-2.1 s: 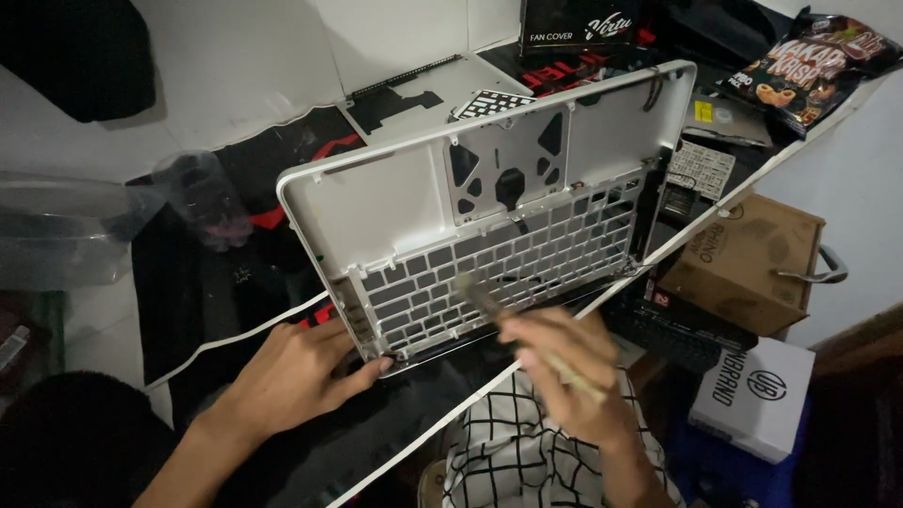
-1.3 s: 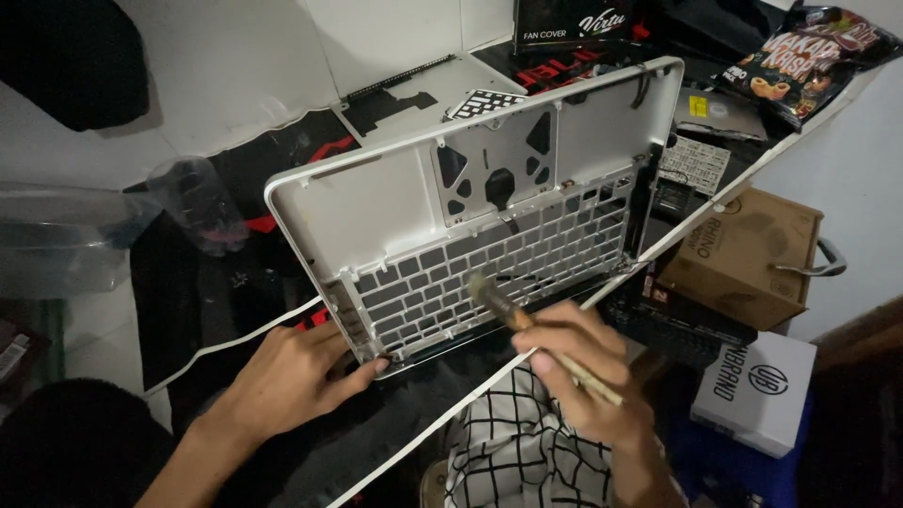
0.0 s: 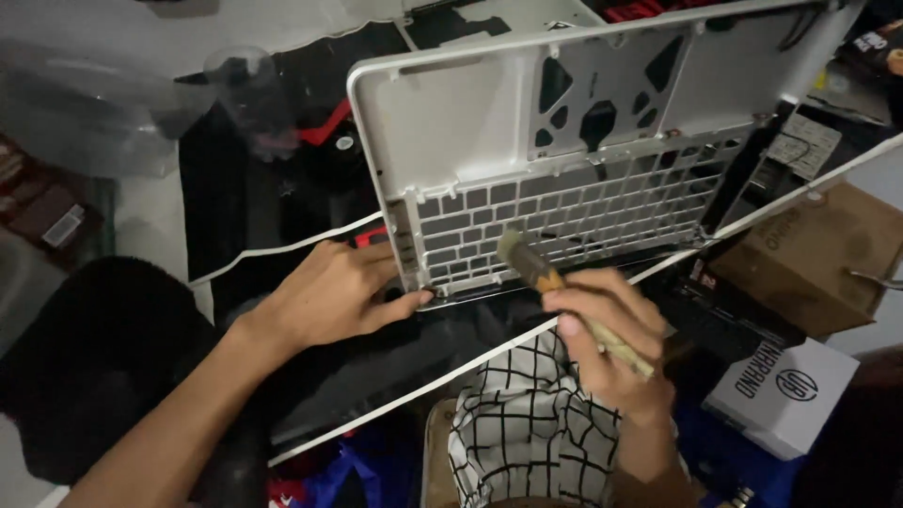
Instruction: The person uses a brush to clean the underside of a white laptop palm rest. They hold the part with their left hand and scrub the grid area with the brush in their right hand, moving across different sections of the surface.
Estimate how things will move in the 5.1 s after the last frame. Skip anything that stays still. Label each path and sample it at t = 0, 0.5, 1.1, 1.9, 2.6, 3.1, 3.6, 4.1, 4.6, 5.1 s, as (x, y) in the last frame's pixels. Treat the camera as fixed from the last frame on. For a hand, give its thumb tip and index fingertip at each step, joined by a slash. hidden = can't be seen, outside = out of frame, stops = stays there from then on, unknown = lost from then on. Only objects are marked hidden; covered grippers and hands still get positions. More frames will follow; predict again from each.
wooden-handled paintbrush: (570, 301) (652, 269) (617, 285) (625, 290) (550, 329) (690, 268) (560, 318) (718, 252) (598, 279) (663, 263)
left hand: (432, 296)/(385, 297) (420, 308)/(378, 307) (410, 318)/(368, 322) (411, 316)/(364, 325) (414, 321)/(368, 326) (413, 320)/(369, 323) (413, 318)/(370, 326) (405, 320)/(386, 302) (412, 319)/(370, 325) (408, 323)/(364, 322)
right hand: (569, 313)/(550, 305) (639, 274)/(629, 258) (605, 291)/(593, 278) (619, 288)/(597, 280) (539, 327)/(524, 325) (688, 264)/(671, 257) (552, 318)/(533, 316) (714, 253)/(714, 236) (582, 293)/(580, 270) (652, 269)/(647, 248)

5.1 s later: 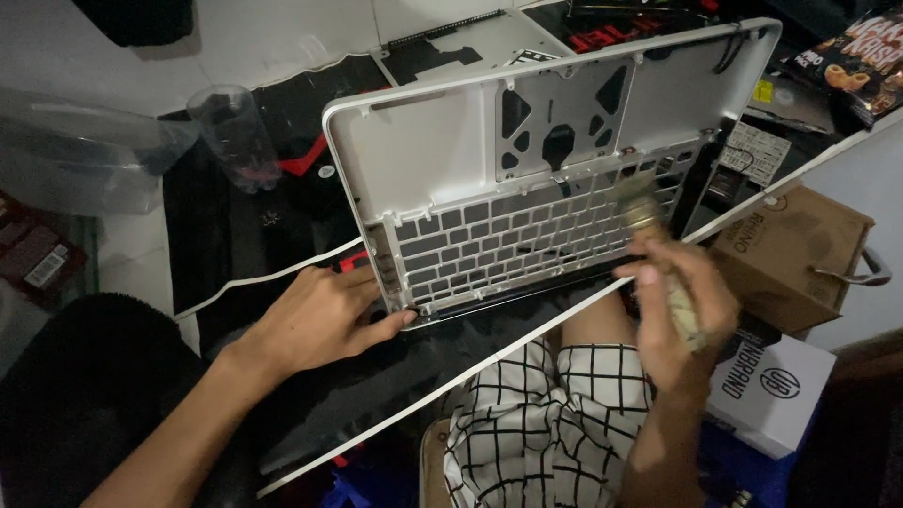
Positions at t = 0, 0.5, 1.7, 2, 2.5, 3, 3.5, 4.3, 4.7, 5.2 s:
wooden-handled paintbrush: (662, 264) (583, 286) (719, 277) (709, 276) (708, 252) (484, 350) (490, 328) (483, 348) (560, 322) (703, 285)
left hand: (412, 318)/(369, 317) (414, 315)/(371, 320) (408, 316)/(386, 300) (409, 318)/(391, 297) (410, 316)/(393, 298) (408, 317)/(384, 304) (409, 316)/(381, 305) (408, 327)/(395, 299) (409, 326)/(383, 302) (410, 327)/(371, 312)
right hand: (651, 269)/(646, 249) (571, 302)/(561, 284) (722, 264)/(698, 253) (710, 258)/(691, 267) (695, 251)/(693, 238) (475, 365)/(458, 347) (480, 343)/(483, 314) (475, 360)/(458, 330) (560, 327)/(545, 308) (706, 276)/(694, 271)

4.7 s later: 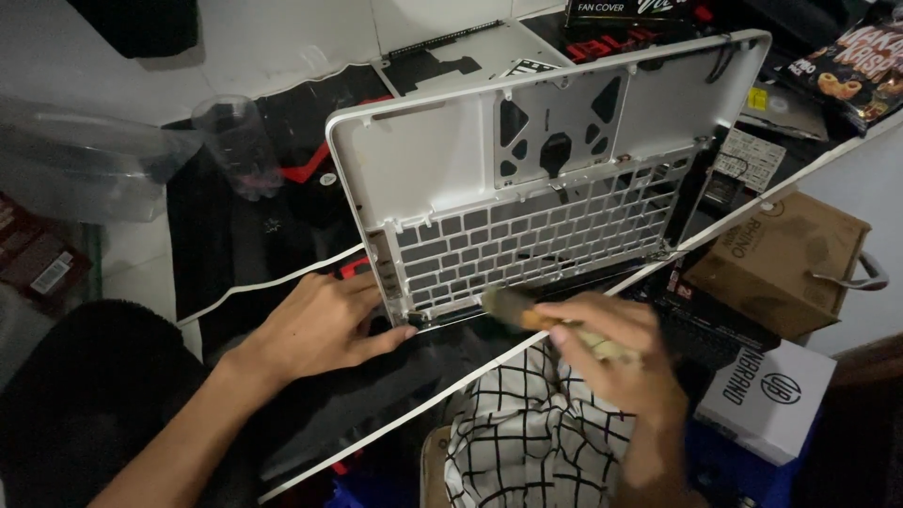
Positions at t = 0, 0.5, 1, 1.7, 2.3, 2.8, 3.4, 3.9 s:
wooden-handled paintbrush: (559, 327) (700, 290) (677, 293) (483, 359) (730, 275) (582, 307) (555, 308) (704, 249)
right hand: (559, 333)/(543, 314) (703, 282)/(690, 277) (672, 276)/(660, 273) (480, 367)/(464, 355) (736, 265)/(738, 262) (553, 310)/(550, 296) (551, 312)/(543, 297) (699, 246)/(713, 241)

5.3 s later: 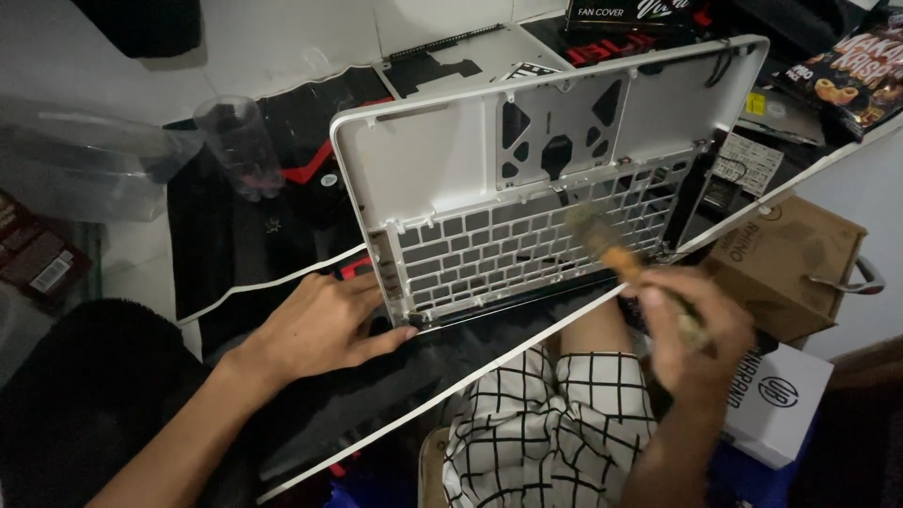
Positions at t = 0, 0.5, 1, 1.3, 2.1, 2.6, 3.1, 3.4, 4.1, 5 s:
wooden-handled paintbrush: (638, 277) (634, 279) (565, 301) (668, 266) (637, 285) (463, 368) (480, 350) (533, 333) (723, 277) (549, 351)
left hand: (410, 334)/(389, 308) (412, 333)/(386, 312) (414, 333)/(374, 325) (411, 334)/(376, 318) (411, 333)/(387, 310) (411, 334)/(395, 305) (411, 334)/(381, 314) (411, 333)/(367, 323) (411, 332)/(391, 306) (411, 334)/(381, 317)
right hand: (650, 289)/(645, 279) (634, 294)/(637, 289) (577, 316)/(566, 309) (674, 278)/(671, 271) (624, 292)/(628, 286) (460, 376)/(450, 370) (477, 364)/(473, 346) (539, 344)/(527, 330) (729, 278)/(729, 270) (528, 350)/(523, 348)

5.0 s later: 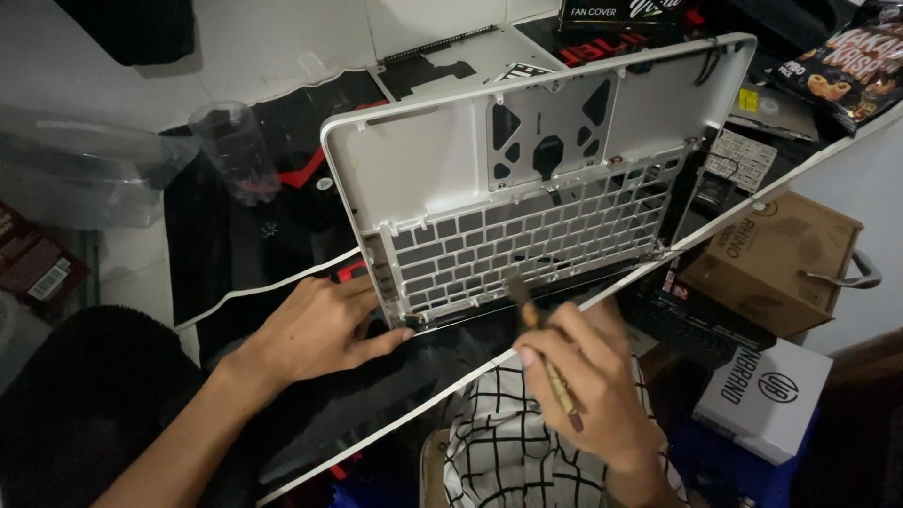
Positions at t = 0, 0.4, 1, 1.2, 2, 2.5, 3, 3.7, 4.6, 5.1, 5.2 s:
wooden-handled paintbrush: (543, 351) (518, 349) (485, 359) (473, 357) (470, 353) (466, 353) (477, 347) (482, 351) (482, 352) (540, 325) (577, 308)
left hand: (406, 336)/(377, 320) (405, 335)/(376, 320) (407, 335)/(377, 317) (406, 336)/(378, 316) (406, 336)/(387, 309) (406, 337)/(392, 309) (407, 336)/(380, 315) (406, 336)/(388, 310) stops
right hand: (522, 350)/(517, 349) (510, 359)/(499, 339) (480, 366)/(465, 353) (469, 371)/(457, 352) (469, 372)/(459, 346) (464, 369)/(456, 348) (475, 366)/(465, 341) (480, 363)/(468, 343) (478, 366)/(468, 344) (540, 335)/(532, 318) (582, 316)/(572, 302)

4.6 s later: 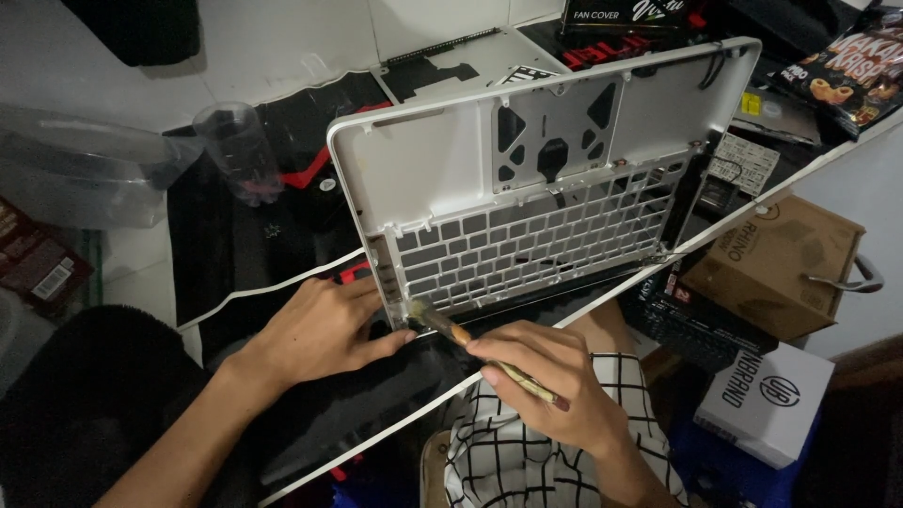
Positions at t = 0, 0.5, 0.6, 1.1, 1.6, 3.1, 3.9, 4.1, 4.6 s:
wooden-handled paintbrush: (485, 353) (543, 327) (580, 310) (690, 262) (600, 299) (510, 342) (663, 275) (723, 262) (648, 275)
left hand: (408, 337)/(390, 309) (410, 335)/(390, 309) (410, 336)/(392, 309) (410, 338)/(382, 318) (409, 336)/(385, 313) (409, 337)/(385, 314) (410, 336)/(380, 317) (410, 336)/(372, 322) (410, 336)/(390, 310)
right hand: (481, 367)/(471, 345) (543, 336)/(535, 320) (585, 318)/(575, 304) (687, 276)/(683, 257) (584, 308)/(584, 291) (496, 365)/(495, 334) (677, 278)/(667, 261) (732, 270)/(728, 255) (639, 285)/(632, 266)

